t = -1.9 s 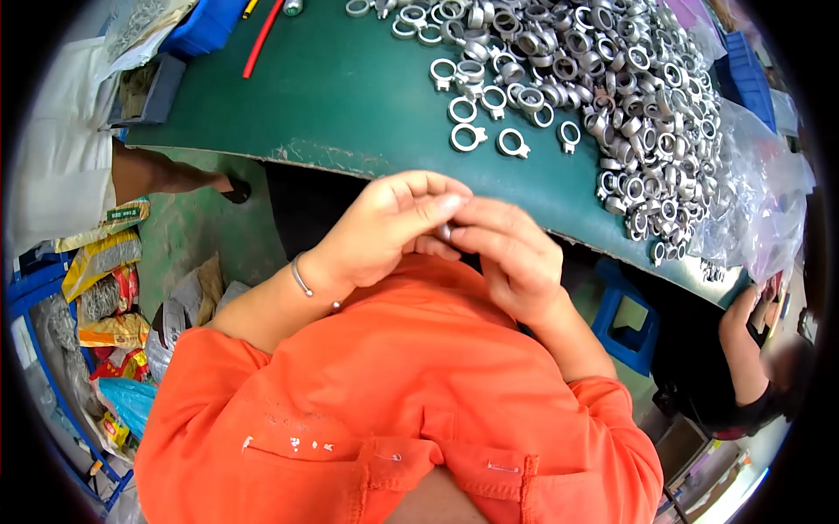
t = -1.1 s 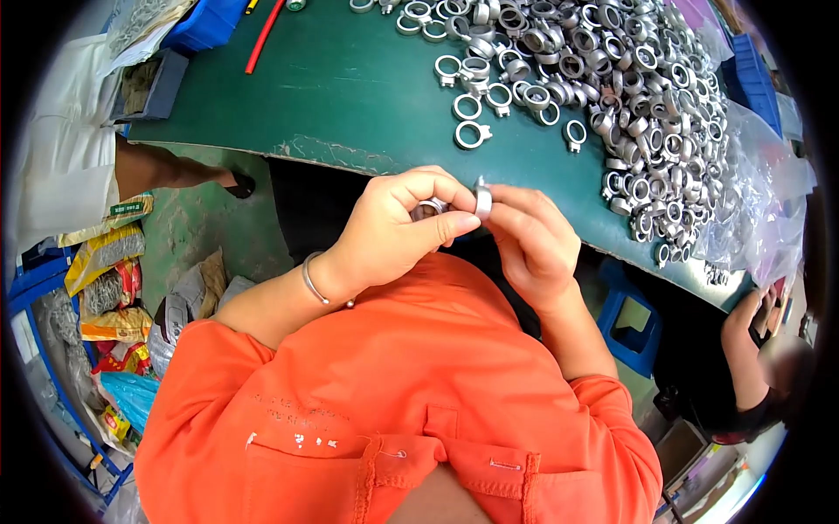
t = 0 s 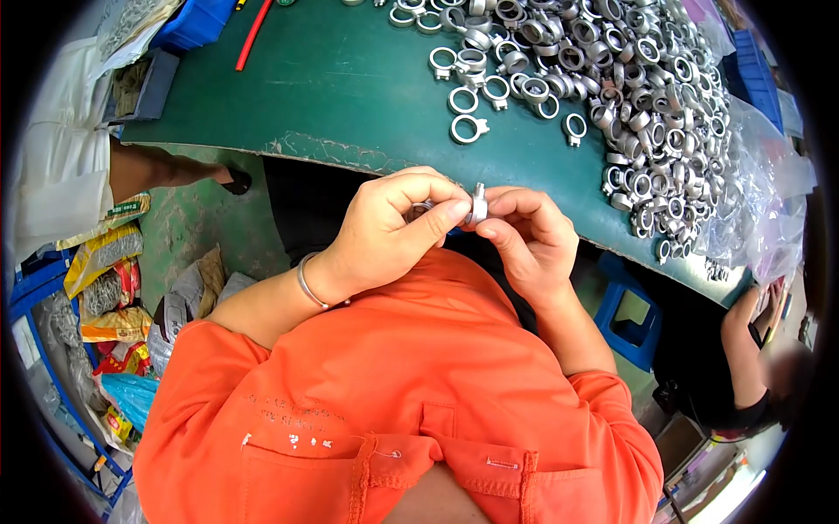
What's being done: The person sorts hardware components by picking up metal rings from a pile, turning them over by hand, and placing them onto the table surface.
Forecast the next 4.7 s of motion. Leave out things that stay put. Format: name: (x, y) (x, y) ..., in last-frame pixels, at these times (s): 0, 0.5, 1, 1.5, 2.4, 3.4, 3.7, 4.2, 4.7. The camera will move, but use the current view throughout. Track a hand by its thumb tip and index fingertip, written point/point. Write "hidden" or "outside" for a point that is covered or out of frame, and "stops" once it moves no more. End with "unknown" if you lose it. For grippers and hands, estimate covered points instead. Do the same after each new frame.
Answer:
silver metal ring: (478, 207) (539, 123) hidden hidden hidden hidden hidden hidden hidden
small bunch of silver metal rings: (422, 208) (413, 138) (405, 131) (414, 137) hidden hidden hidden hidden hidden
left hand: (461, 207)/(466, 211) (452, 134)/(451, 131) (435, 121)/(433, 119) (436, 131)/(439, 113) (452, 193)/(452, 177) (437, 221)/(439, 203) (441, 261)/(453, 241) (470, 168)/(468, 159) (461, 157)/(469, 150)
right hand: (477, 225)/(489, 209) (523, 151)/(528, 110) outside (539, 134)/(545, 124) (471, 201)/(467, 174) (540, 155)/(528, 118) (548, 155)/(543, 118) (530, 173)/(524, 147) (570, 181)/(569, 169)

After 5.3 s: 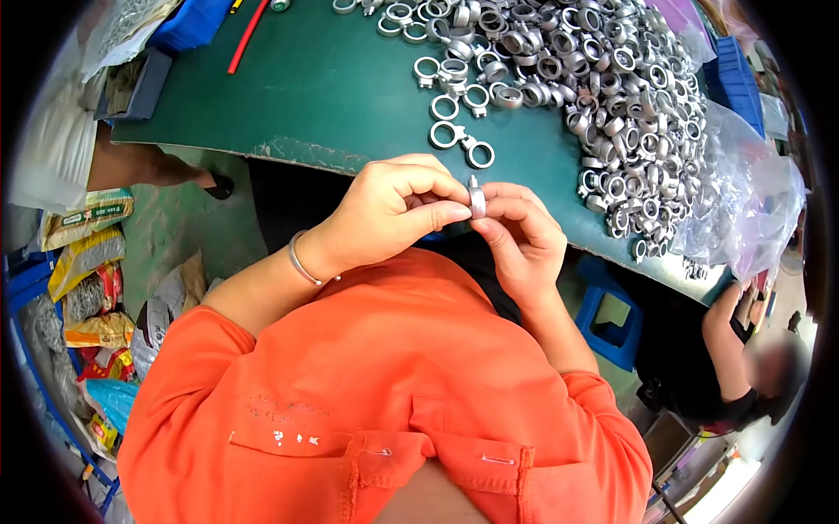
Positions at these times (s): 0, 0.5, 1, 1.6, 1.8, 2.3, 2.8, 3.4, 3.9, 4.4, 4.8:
silver metal ring: (477, 200) (473, 205) (480, 209) (461, 209) (432, 194) (417, 202) (414, 201) hidden hidden hidden hidden
silver metal ring: (480, 155) (480, 155) (480, 155) (480, 155) (481, 155) (463, 189) (473, 187) (446, 197) hidden hidden hidden
silver metal ring: (443, 134) (443, 134) (443, 134) (443, 134) (443, 134) (443, 134) (443, 134) (443, 134) (458, 145) (458, 175) (459, 178)
left hand: (457, 213)/(465, 203) (458, 225)/(459, 217) (457, 224)/(461, 213) (448, 197)/(467, 189) (434, 183)/(453, 173) (452, 209)/(453, 203) (452, 206)/(447, 197) (432, 171)/(450, 193) (419, 163)/(428, 167) (437, 168)/(447, 178) (447, 197)/(448, 189)
right hand: (473, 222)/(481, 208) (488, 214)/(490, 200) (493, 216)/(495, 189) (469, 216)/(479, 207) (489, 178)/(490, 161) (468, 205)/(472, 197) (477, 202)/(477, 167) (465, 202)/(466, 181) (457, 165)/(462, 151) (455, 195)/(457, 183) (488, 171)/(481, 153)

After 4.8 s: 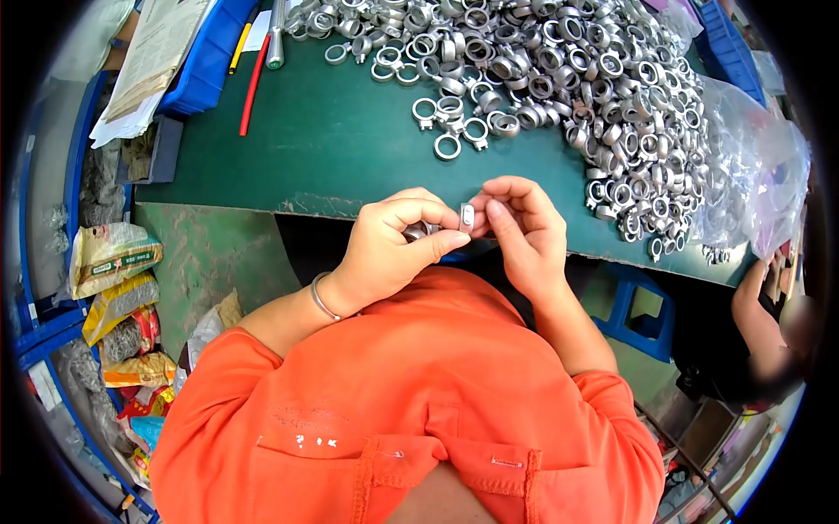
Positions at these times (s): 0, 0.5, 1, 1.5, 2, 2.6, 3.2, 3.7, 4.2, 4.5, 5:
silver metal ring: (467, 216) (436, 238) (409, 201) hidden hidden hidden hidden hidden hidden hidden hidden
silver metal ring: (475, 130) (475, 130) (477, 169) (490, 192) (517, 203) (491, 210) (475, 207) (475, 219) (489, 220) (495, 215) (408, 205)
silver metal ring: (506, 126) (506, 126) (506, 126) (506, 126) (506, 126) (506, 126) (506, 126) (506, 126) (506, 126) (506, 126) (500, 146)
left hand: (458, 236)/(458, 228) (418, 175)/(456, 209) (435, 181)/(443, 184) (472, 204)/(475, 198) (501, 218)/(505, 212) (486, 219)/(487, 223) (461, 220)/(463, 219) (461, 221)/(463, 231) (434, 171)/(455, 167) (444, 182)/(463, 185) (415, 162)/(444, 181)
right hand: (493, 205)/(485, 188) (459, 238)/(452, 225) (478, 186)/(480, 177) (495, 208)/(499, 188) (512, 226)/(548, 190) (490, 238)/(514, 190) (476, 225)/(499, 184) (472, 243)/(478, 199) (489, 241)/(511, 191) (492, 236)/(506, 195) (478, 166)/(486, 137)

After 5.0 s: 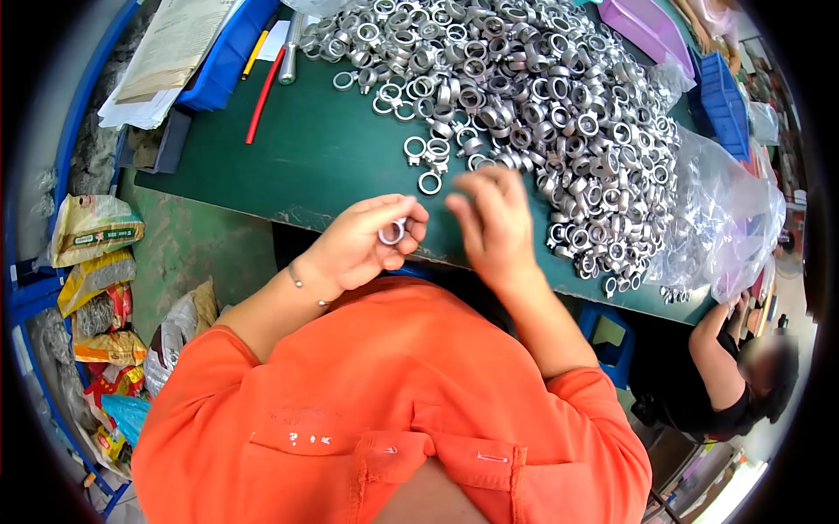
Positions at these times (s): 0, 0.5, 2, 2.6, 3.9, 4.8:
silver metal ring: (391, 232) (425, 214) hidden hidden hidden hidden
silver metal ring: (477, 187) (468, 209) (416, 233) (412, 224) hidden hidden
silver metal ring: (478, 162) (478, 162) (479, 179) (456, 218) (409, 243) (412, 230)
silver metal ring: (471, 147) (471, 147) (471, 147) (471, 147) (477, 148) (461, 226)
left hand: (401, 197)/(424, 215) (454, 214)/(457, 217) (432, 212)/(436, 215) (449, 230)/(449, 230) (427, 205)/(434, 217) (448, 235)/(447, 231)
right hand: (453, 206)/(463, 184) (467, 230)/(474, 216) (482, 192)/(483, 180) (463, 234)/(463, 225) (479, 161)/(482, 143) (471, 221)/(467, 199)

